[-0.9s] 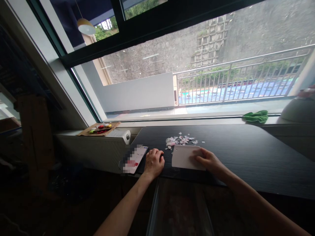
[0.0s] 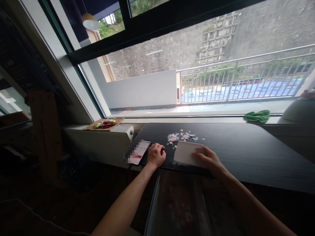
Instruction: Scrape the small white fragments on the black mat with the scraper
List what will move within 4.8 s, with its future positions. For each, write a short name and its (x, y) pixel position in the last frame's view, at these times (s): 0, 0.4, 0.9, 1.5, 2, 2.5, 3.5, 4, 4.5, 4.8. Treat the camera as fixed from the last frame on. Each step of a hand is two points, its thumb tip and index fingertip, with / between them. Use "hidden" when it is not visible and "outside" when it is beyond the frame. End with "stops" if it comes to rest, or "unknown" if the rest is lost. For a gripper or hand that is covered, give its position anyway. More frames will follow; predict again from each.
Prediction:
white plastic scraper: (188, 154) (189, 156) (193, 145) (190, 144) (204, 148) (208, 146) (211, 153) (225, 160) (231, 164) (224, 155)
small white fragment: hidden hidden hidden hidden (188, 151) (190, 153) (196, 159) (212, 173) (216, 178) hidden
right hand: (195, 154)/(193, 151) (194, 154)/(193, 151) (198, 145)/(200, 144) (195, 144)/(197, 143) (210, 147)/(210, 146) (215, 147)/(216, 146) (221, 152)/(220, 151) (233, 156)/(231, 154) (238, 160)/(234, 158) (233, 153)/(231, 151)

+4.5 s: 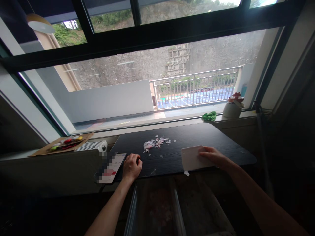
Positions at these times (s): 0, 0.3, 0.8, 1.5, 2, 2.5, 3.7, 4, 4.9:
white plastic scraper: (195, 158) (190, 152) (163, 147) (164, 157) (169, 157) (167, 157) (164, 142) (161, 142) (174, 145)
right hand: (199, 153)/(196, 152) (195, 149)/(194, 147) (166, 148)/(167, 146) (168, 153)/(167, 150) (172, 155)/(172, 152) (171, 156)/(171, 152) (165, 142)/(166, 141) (162, 140)/(161, 138) (176, 143)/(177, 141)

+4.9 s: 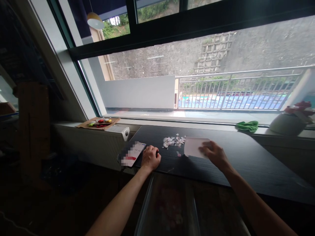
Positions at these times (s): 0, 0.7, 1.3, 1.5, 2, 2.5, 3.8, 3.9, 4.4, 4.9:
white plastic scraper: (197, 147) (204, 153) (218, 160) (218, 159) (219, 162) (222, 167) (189, 161) (189, 161) (190, 161) (188, 163)
right hand: (201, 146)/(201, 144) (212, 153)/(212, 151) (225, 159)/(224, 157) (225, 158)/(223, 155) (225, 162)/(226, 160) (226, 170)/(229, 169) (195, 156)/(195, 153) (195, 157)/(195, 153) (197, 156)/(197, 153) (195, 158)/(194, 154)

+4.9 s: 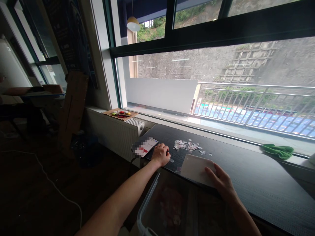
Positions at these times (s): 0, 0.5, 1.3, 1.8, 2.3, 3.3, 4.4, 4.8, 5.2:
white plastic scraper: (197, 170) (196, 168) (186, 156) (190, 162) (199, 158) (204, 162) (197, 166) (195, 168) (192, 165)
right hand: (206, 166)/(205, 163) (205, 167)/(204, 164) (193, 158)/(194, 156) (198, 163)/(197, 161) (206, 162)/(206, 159) (210, 165)/(210, 163) (207, 166)/(205, 164) (205, 166)/(202, 165) (201, 165)/(200, 164)

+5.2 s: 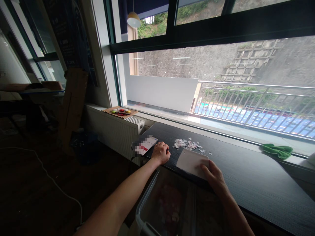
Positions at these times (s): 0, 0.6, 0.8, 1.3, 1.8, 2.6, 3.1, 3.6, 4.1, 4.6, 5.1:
white plastic scraper: (192, 163) (192, 165) (192, 165) (199, 157) (198, 158) (208, 153) (216, 154) (212, 154) (210, 155) (216, 160) (223, 161)
small white fragment: hidden hidden hidden hidden hidden hidden hidden hidden hidden (198, 163) (202, 172)
right hand: (201, 163)/(199, 162) (200, 164)/(199, 163) (201, 164)/(199, 163) (209, 159)/(206, 158) (206, 159)/(204, 157) (214, 157)/(215, 155) (222, 158)/(223, 156) (218, 158)/(217, 157) (217, 159)/(215, 157) (225, 165)/(223, 162) (232, 166)/(232, 162)

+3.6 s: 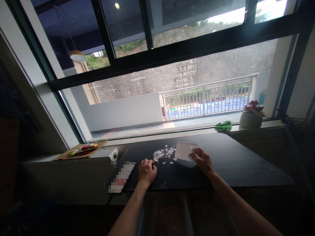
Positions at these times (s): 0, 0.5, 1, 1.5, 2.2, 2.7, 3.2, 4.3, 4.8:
white plastic scraper: (187, 152) (186, 154) (191, 156) (196, 154) (190, 156) (197, 161) (197, 162) (211, 172) (213, 171)
small white fragment: hidden hidden (180, 167) (186, 174) (186, 174) (197, 176) (198, 177) hidden hidden
left hand: (153, 166)/(154, 165) (153, 166)/(153, 165) (153, 166)/(154, 165) (153, 166)/(153, 165) (153, 172)/(155, 173) (155, 174)/(156, 176) stops
right hand: (192, 154)/(192, 152) (191, 156)/(190, 154) (199, 157)/(197, 155) (203, 155)/(202, 152) (196, 156)/(195, 152) (201, 160)/(200, 156) (202, 163)/(201, 159) (220, 173)/(216, 168) (222, 172)/(218, 168)

